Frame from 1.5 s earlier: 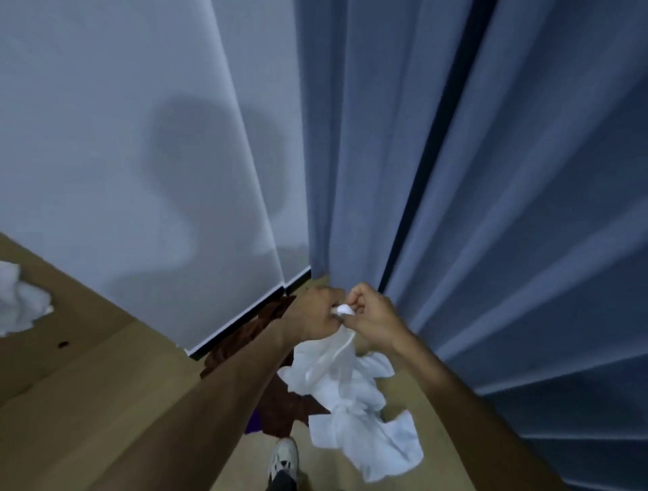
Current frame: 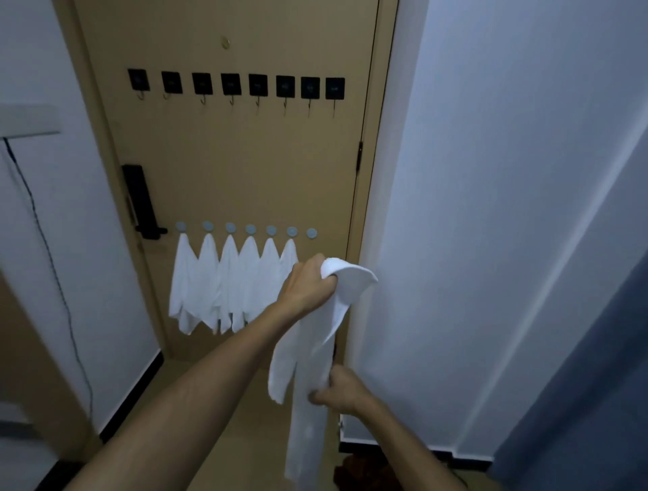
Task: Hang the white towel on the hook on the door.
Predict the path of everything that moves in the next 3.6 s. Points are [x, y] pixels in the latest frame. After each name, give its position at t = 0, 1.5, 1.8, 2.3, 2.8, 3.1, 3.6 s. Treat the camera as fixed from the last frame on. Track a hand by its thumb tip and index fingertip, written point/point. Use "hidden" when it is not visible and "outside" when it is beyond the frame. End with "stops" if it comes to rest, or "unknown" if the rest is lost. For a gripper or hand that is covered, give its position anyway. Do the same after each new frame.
white towel: [314, 354] [268, 379] [260, 384] [267, 379] [248, 377] [256, 344] [282, 290]
left hand: [329, 272]/[326, 273] [292, 285]/[291, 295] [286, 307]/[285, 307] [263, 307]/[265, 304] [250, 311]/[253, 320] [247, 296]/[253, 298] [286, 266]/[286, 269]
right hand: [310, 396]/[313, 377] [312, 326]/[308, 328] [291, 300]/[291, 302] [279, 312]/[271, 312] [281, 314]/[279, 324] [272, 290]/[271, 297] [309, 266]/[304, 266]

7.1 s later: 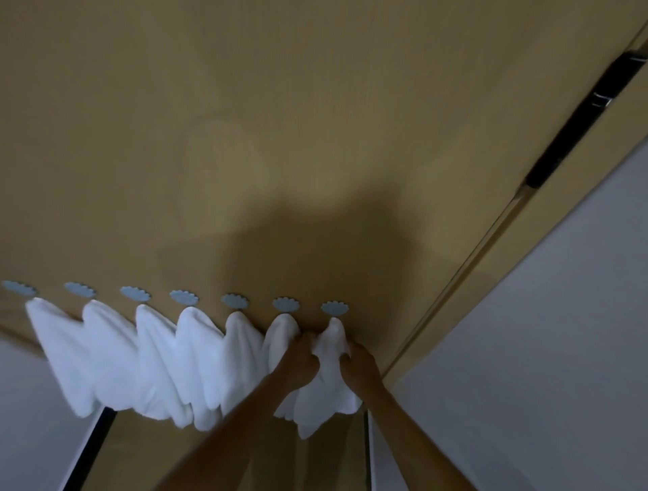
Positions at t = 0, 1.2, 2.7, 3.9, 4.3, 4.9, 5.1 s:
left hand: [311, 351]/[312, 335] outside unknown
right hand: [340, 346]/[342, 341] outside unknown

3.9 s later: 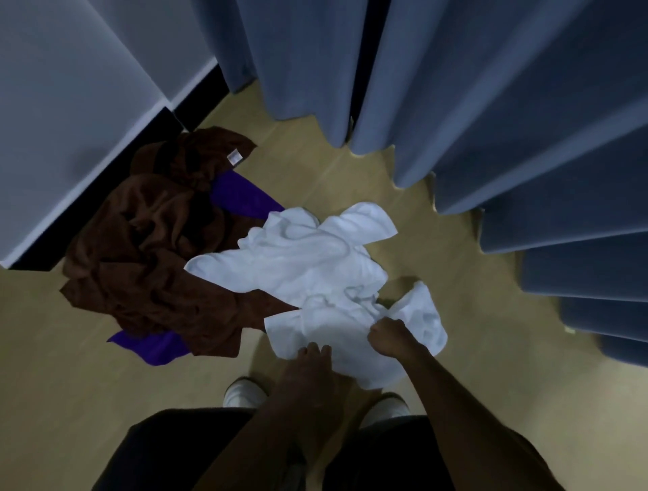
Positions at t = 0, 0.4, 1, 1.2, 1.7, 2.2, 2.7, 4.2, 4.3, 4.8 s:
white towel: [334, 339] [350, 406] hidden hidden hidden hidden hidden hidden hidden hidden
left hand: [332, 366]/[330, 348] [318, 445]/[307, 404] unknown
right hand: [374, 334]/[375, 342] [366, 393]/[366, 408] unknown

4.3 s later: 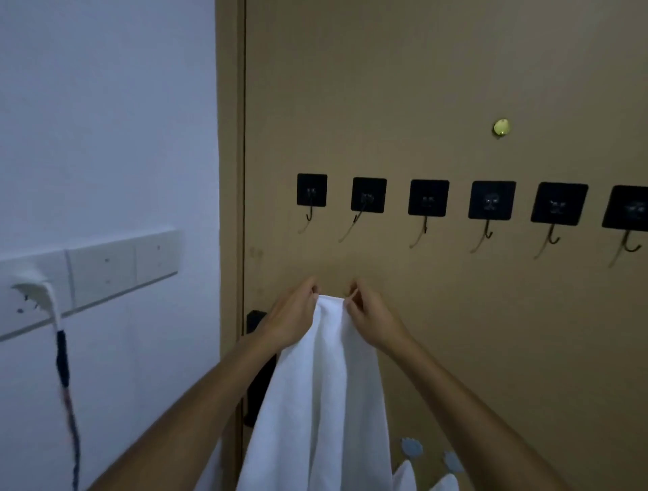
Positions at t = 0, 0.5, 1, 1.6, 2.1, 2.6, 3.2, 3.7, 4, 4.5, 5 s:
white towel: [319, 400] [289, 298] [290, 316] [304, 309] [297, 333] stops
left hand: [311, 292]/[314, 303] [286, 202]/[298, 197] [304, 242]/[305, 250] [303, 336]/[290, 318] [356, 467]/[345, 434] unknown
right hand: [351, 301]/[350, 304] [327, 209]/[324, 201] [303, 232]/[310, 246] [302, 332]/[319, 318] [372, 463]/[384, 448] unknown

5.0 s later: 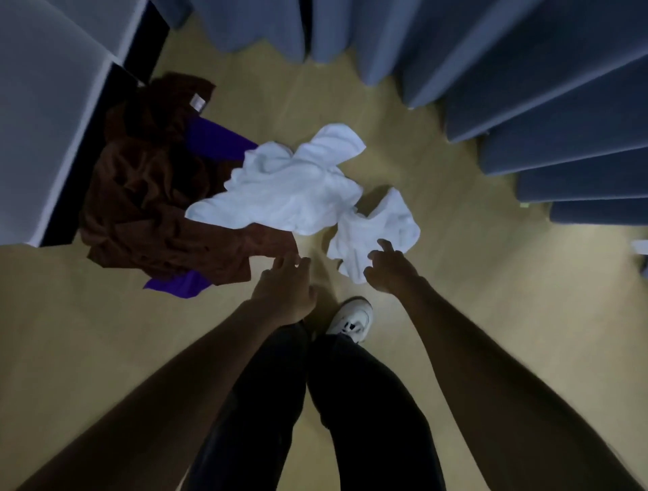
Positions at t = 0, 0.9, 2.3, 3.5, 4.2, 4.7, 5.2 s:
white towel: [373, 233] [317, 310] hidden hidden hidden hidden hidden
left hand: [310, 284]/[307, 262] [271, 309]/[273, 259] unknown
right hand: [368, 268]/[370, 253] [308, 295]/[305, 289] unknown

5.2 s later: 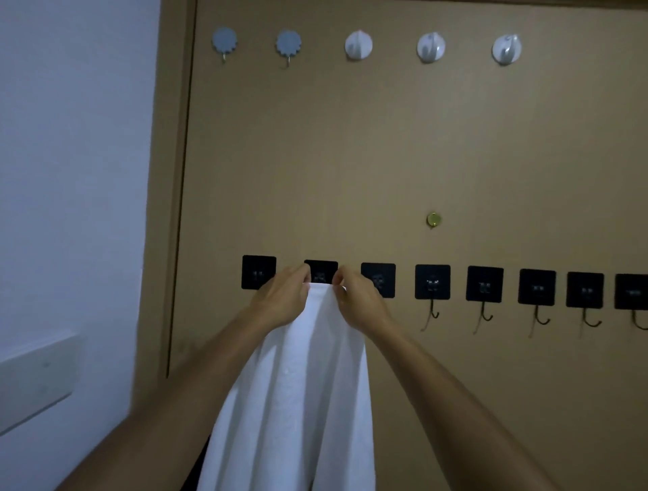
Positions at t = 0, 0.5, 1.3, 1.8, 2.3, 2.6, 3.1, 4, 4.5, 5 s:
white towel: [299, 395] [308, 403] [310, 444] [312, 454] [314, 418] [316, 411] hidden hidden hidden hidden
left hand: [305, 281]/[304, 286] [303, 303]/[301, 310] [312, 320]/[308, 329] [319, 385]/[307, 359] outside/[299, 468] outside outside unknown
right hand: [342, 284]/[337, 286] [333, 308]/[330, 307] [321, 321]/[322, 334] [317, 377]/[315, 375] outside outside outside unknown

